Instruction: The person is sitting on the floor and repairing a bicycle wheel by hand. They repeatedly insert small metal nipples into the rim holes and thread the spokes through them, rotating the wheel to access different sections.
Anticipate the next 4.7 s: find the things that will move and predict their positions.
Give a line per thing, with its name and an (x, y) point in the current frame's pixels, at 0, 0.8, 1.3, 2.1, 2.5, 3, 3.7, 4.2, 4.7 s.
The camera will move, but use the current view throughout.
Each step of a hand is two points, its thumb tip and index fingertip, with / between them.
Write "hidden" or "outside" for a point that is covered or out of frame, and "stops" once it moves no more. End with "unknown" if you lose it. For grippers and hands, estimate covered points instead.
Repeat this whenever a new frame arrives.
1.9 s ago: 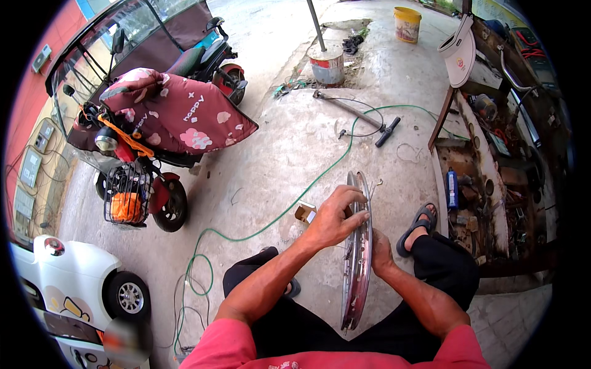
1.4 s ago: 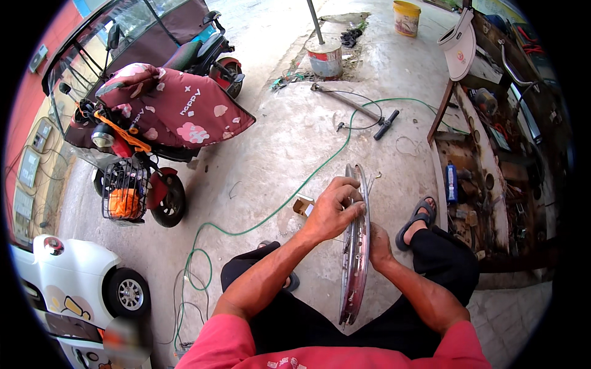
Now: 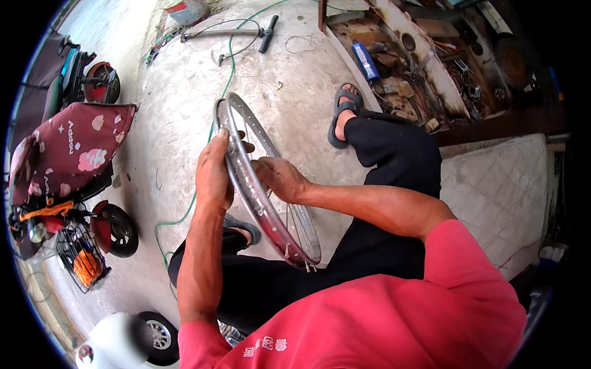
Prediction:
silver spoked bicycle wheel: (266, 180) (251, 169) (238, 155) (213, 158) (212, 163) (218, 168) (227, 168) (227, 170) (233, 170)
left hand: (221, 131)/(242, 137) (218, 159)/(236, 164) (202, 160)/(222, 158) (147, 175)/(180, 171) (144, 186)/(183, 182) (149, 185)/(184, 181) (164, 183)/(198, 178) (168, 178)/(199, 177) (187, 170)/(211, 177)
right hand: (255, 162)/(260, 180) (268, 140)/(272, 144) (272, 147)/(275, 160) (258, 145)/(255, 144) (258, 152)/(260, 152) (261, 148)/(262, 150) (262, 150)/(260, 150) (268, 148)/(267, 149) (273, 146)/(271, 148)

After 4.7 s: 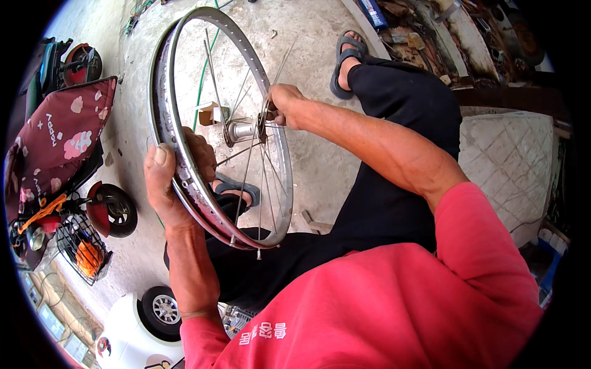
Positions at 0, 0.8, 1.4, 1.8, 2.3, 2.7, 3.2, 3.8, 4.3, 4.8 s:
silver spoked bicycle wheel: (224, 129) (254, 133) (288, 126) (290, 126) (290, 124) (281, 125) (271, 131) (248, 135) (247, 138) (247, 133)
left hand: (161, 139)/(194, 142) (243, 156)/(255, 150) (330, 204)/(322, 199) (327, 200)/(320, 192) (326, 191)/(319, 186) (314, 183)/(315, 182) (282, 169)/(290, 169) (238, 159)/(252, 158) (225, 154)/(252, 157) (225, 151)/(254, 157)
right hand: (270, 98)/(268, 100) (280, 98)/(279, 105) (290, 113)/(293, 124) (290, 123)/(299, 127) (292, 105)/(285, 108) (288, 59)/(280, 58) (281, 56)/(276, 57) (251, 78)/(248, 78) (249, 93)/(253, 113) (245, 87)/(263, 103)

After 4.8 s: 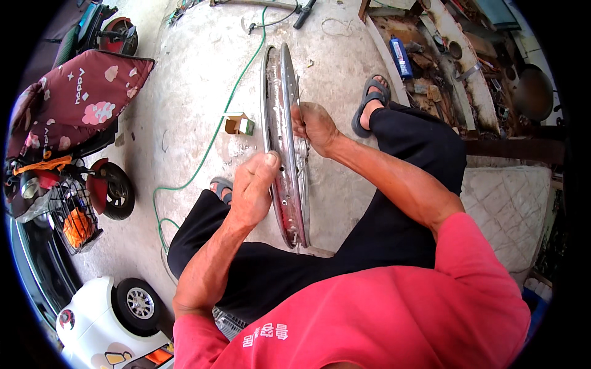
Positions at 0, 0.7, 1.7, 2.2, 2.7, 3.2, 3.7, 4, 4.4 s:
silver spoked bicycle wheel: (284, 146) (292, 139) (293, 137) stops
left hand: (268, 155)/(287, 168) (277, 157)/(292, 170) (273, 156)/(290, 170) (273, 158)/(290, 173) (275, 158)/(290, 172) (276, 159)/(293, 174) (281, 162)/(294, 173) stops
right hand: (289, 105)/(301, 123) (284, 116)/(293, 126) (280, 128)/(296, 133) (281, 132)/(296, 134) (283, 130)/(299, 133) (298, 108)/(292, 133) (298, 114)/(293, 131) stops

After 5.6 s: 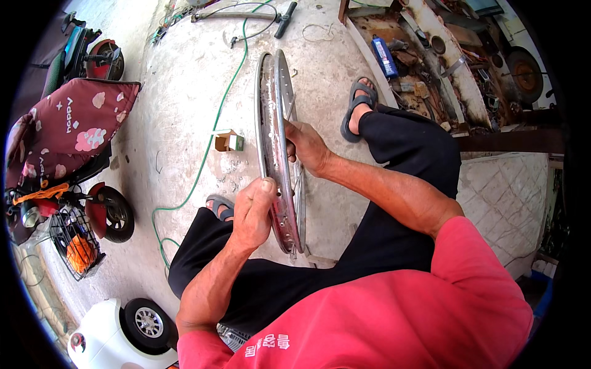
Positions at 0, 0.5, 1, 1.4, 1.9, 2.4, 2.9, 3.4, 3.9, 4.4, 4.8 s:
silver spoked bicycle wheel: (280, 152) (278, 152) (280, 153) (282, 153) (285, 156) (300, 152) (302, 139) (298, 132) (294, 145) (291, 150) (288, 148)
small metal spoke nipple: hidden hidden hidden hidden hidden hidden hidden hidden (206, 142) (238, 141) (273, 156)
left hand: (264, 182)/(282, 192) (262, 182)/(279, 192) (267, 180)/(284, 191) (273, 180)/(285, 195) (276, 177)/(287, 195) (224, 177)/(226, 179) (241, 179)/(241, 181) (244, 177)/(241, 177) (200, 145)/(201, 143) (231, 142)/(234, 136) (267, 159)/(264, 153)
right hand: (283, 117)/(275, 146) (281, 118)/(287, 145) (284, 117)/(281, 144) (287, 116)/(284, 143) (288, 117)/(283, 139) (311, 123)/(300, 138) (317, 121)/(310, 140) (313, 120)/(314, 144) (298, 110)/(291, 135) (291, 106)/(289, 135) (285, 108)/(284, 136)

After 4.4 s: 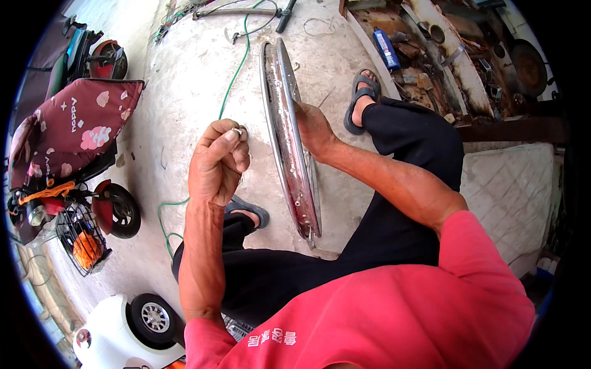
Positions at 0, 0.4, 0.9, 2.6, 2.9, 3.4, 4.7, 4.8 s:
small metal spoke nipple: (237, 132) (271, 145) (277, 144) (280, 148) (280, 148) (282, 150) stops
left hand: (230, 133)/(233, 128) (265, 149)/(262, 142) (270, 151)/(266, 141) (279, 156)/(275, 143) (282, 157)/(278, 146) (275, 158)/(274, 143) stops
right hand: (289, 96)/(288, 126) (283, 98)/(284, 126) (283, 99)/(285, 128) (283, 103)/(285, 131) (282, 105)/(286, 131) stops

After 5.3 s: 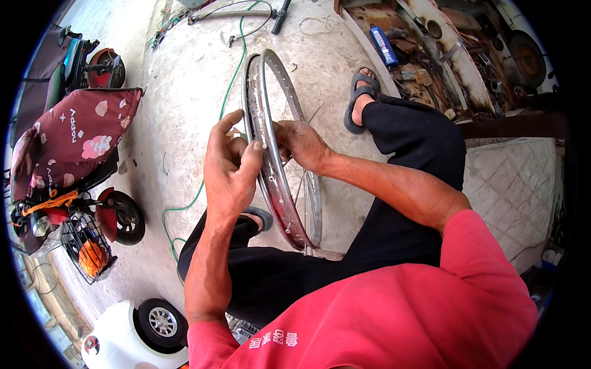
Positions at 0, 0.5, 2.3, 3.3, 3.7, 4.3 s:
small metal spoke nipple: (263, 146) (273, 162) hidden hidden hidden hidden
small metal spoke nipple: hidden hidden (222, 130) (261, 147) (261, 146) (266, 144)
left hand: (253, 146)/(238, 120) (262, 165)/(245, 133) (221, 132)/(221, 129) (254, 152)/(258, 139) (254, 151)/(257, 137) (263, 150)/(261, 136)
right hand: (271, 124)/(274, 147) (278, 130)/(263, 131) (274, 147)/(261, 150) stops

